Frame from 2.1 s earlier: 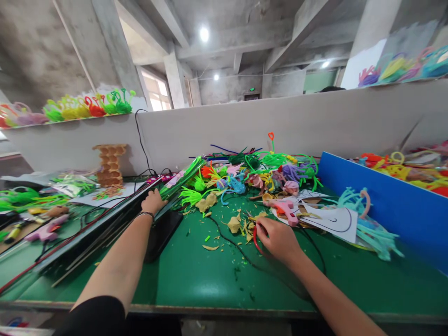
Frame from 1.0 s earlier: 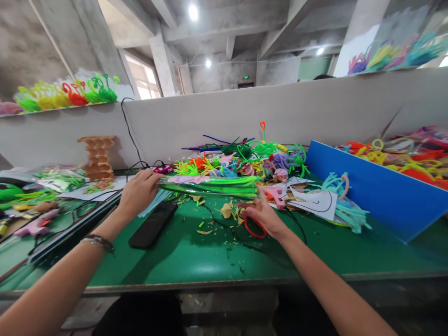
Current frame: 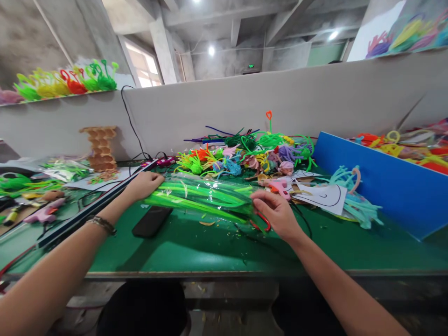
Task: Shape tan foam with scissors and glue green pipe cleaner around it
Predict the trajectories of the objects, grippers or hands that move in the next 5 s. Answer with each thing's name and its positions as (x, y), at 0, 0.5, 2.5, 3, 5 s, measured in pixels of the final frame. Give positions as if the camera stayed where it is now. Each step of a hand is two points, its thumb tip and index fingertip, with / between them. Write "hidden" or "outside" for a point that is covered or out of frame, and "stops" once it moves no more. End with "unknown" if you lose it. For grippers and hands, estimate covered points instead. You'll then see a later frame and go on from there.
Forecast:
clear bag of bright green pipe cleaners: (199, 198) (199, 198) (182, 194) (179, 194) (178, 192)
bunch of dark green pipe cleaners: hidden hidden (252, 178) (245, 183) (265, 179)
left hand: (163, 177)/(154, 187) (168, 177)/(164, 184) (145, 186)/(139, 198) (145, 185)/(139, 198) (140, 186)/(136, 198)
right hand: (249, 200)/(247, 201) (239, 210)/(238, 209) (237, 182)/(234, 184) (226, 185)/(227, 182) (245, 184)/(250, 189)

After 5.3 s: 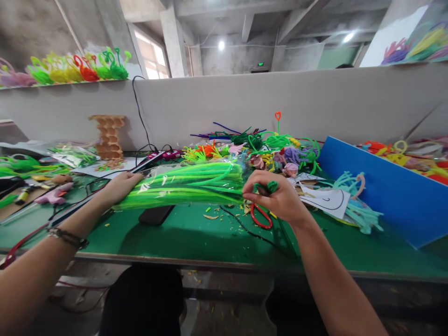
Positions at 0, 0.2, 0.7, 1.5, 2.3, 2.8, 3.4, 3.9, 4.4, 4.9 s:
clear bag of bright green pipe cleaners: (182, 186) (181, 184) (182, 187) (183, 186) (186, 181) (185, 185) (184, 188) (189, 189) (190, 191) (176, 186)
bunch of dark green pipe cleaners: (263, 188) (261, 189) (253, 195) (246, 198) (266, 165) (253, 174) (254, 177) (249, 182) (258, 174) (290, 155)
left hand: (146, 176)/(141, 188) (145, 175)/(139, 188) (144, 173)/(137, 185) (142, 170)/(133, 182) (145, 174)/(138, 184) unknown
right hand: (242, 194)/(244, 196) (240, 193)/(243, 197) (234, 203)/(231, 194) (229, 203)/(229, 201) (275, 163)/(277, 170) (274, 171)/(272, 179) (251, 178)/(255, 185) (245, 184)/(247, 190) (253, 174)/(256, 181) (308, 156)/(310, 165)

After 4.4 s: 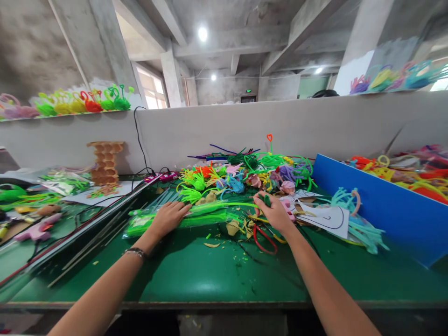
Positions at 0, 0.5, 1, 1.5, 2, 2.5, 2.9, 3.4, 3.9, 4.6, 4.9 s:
clear bag of bright green pipe cleaners: (189, 217) (174, 213) (155, 201) (145, 208) stops
bunch of dark green pipe cleaners: (258, 199) (285, 179) (313, 161) (267, 194) (294, 202) (239, 178) (206, 197) (185, 213) stops
tan foam lump: (232, 227) (232, 227) (232, 227) (232, 227) (232, 227) (232, 227) (232, 227) (220, 226) (212, 226) (211, 229) (215, 225)
left hand: (186, 211)/(189, 209) (174, 207)/(176, 207) (169, 189)/(163, 183) (252, 221)/(250, 181) (281, 216)/(289, 195) (214, 187)/(217, 180) (194, 214)/(196, 196) (220, 213)/(225, 208) (214, 218)/(220, 217) (207, 231)/(209, 215) (199, 205)/(202, 199)
right hand: (253, 198)/(256, 204) (303, 179)/(305, 186) (343, 172)/(343, 181) (281, 200)/(274, 200) (329, 178)/(325, 188) (288, 181)/(287, 172) (230, 232)/(222, 218) (219, 234)/(213, 219) (226, 232)/(220, 220) (257, 221)/(256, 225) (257, 221)/(257, 226)

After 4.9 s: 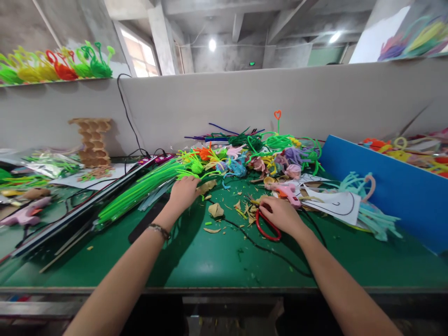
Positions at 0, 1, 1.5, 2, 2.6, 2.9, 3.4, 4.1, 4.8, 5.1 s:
single dark green pipe cleaner: hidden (242, 223) (230, 225) (215, 235) (218, 252) (208, 246) (219, 253) (217, 255) stops
pink hot glue gun: (287, 191) (287, 191) (287, 191) (287, 191) (283, 192) (287, 185) (270, 176) (270, 173) (272, 172) (273, 172)
left hand: (198, 190)/(200, 183) (242, 230)/(240, 234) (241, 216)/(250, 215) (236, 217)/(242, 227) (227, 207)/(232, 211) (219, 204)/(222, 202) (221, 205)/(224, 202) (221, 204)/(224, 208) stops
right hand: (261, 206)/(260, 212) (271, 189)/(265, 205) (244, 214)/(248, 216) (258, 204)/(265, 215) (281, 197)/(289, 193) (294, 192)/(295, 186) (263, 191)/(278, 179) (271, 191)/(280, 175) (275, 190)/(282, 173) (277, 189)/(283, 173)

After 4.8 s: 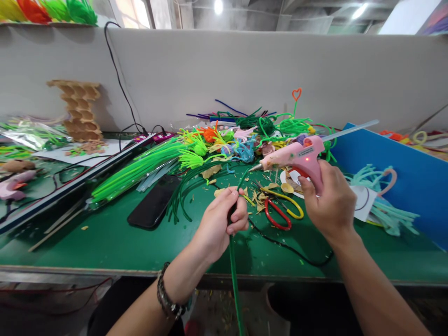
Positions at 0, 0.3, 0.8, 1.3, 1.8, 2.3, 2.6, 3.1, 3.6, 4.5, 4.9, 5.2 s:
single dark green pipe cleaner: (232, 247) (233, 247) (231, 247) (225, 249) (227, 251) (257, 241) (272, 253) (287, 252) (282, 252) (289, 248) stops
tan foam lump: (219, 193) (219, 193) (219, 193) (219, 193) (219, 193) (219, 193) (219, 193) (223, 195) (224, 199) (253, 218) stops
pink hot glue gun: (300, 157) (300, 157) (298, 158) (295, 169) (289, 173) stops
left hand: (238, 191)/(244, 197) (239, 191)/(244, 197) (237, 190)/(243, 195) (231, 187)/(236, 193) (229, 186)/(234, 192) (258, 203)/(256, 205) (271, 216)/(266, 223) (227, 200)/(225, 187) (227, 205)/(224, 193) (250, 226)/(268, 211) (249, 226)/(269, 205) (248, 228)/(269, 203)
right hand: (300, 177)/(309, 159) (302, 177)/(310, 159) (298, 175)/(306, 160) (292, 181)/(295, 181) (295, 179)/(296, 179) (263, 202)/(250, 194) (264, 206)/(259, 217) (278, 196)/(277, 201) (278, 195)/(269, 206) (280, 209)/(278, 217) (279, 210)/(277, 218) (277, 212)/(275, 220)

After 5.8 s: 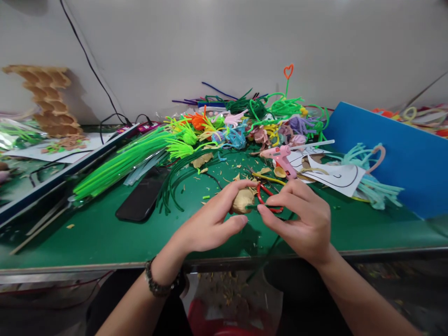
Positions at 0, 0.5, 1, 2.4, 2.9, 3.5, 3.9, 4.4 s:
left hand: (245, 216)/(257, 185) (245, 218)/(254, 190) (246, 219)/(249, 191) (248, 220)/(253, 200) (242, 220)/(253, 201) (243, 220)/(254, 201) (241, 218)/(255, 201) (241, 221)/(251, 201)
right hand: (259, 203)/(264, 210) (259, 204)/(261, 206) (261, 206)/(258, 207) (257, 210)/(259, 213) (256, 211)/(257, 213) (256, 210)/(256, 212) (257, 206)/(257, 209) (255, 205)/(257, 203)

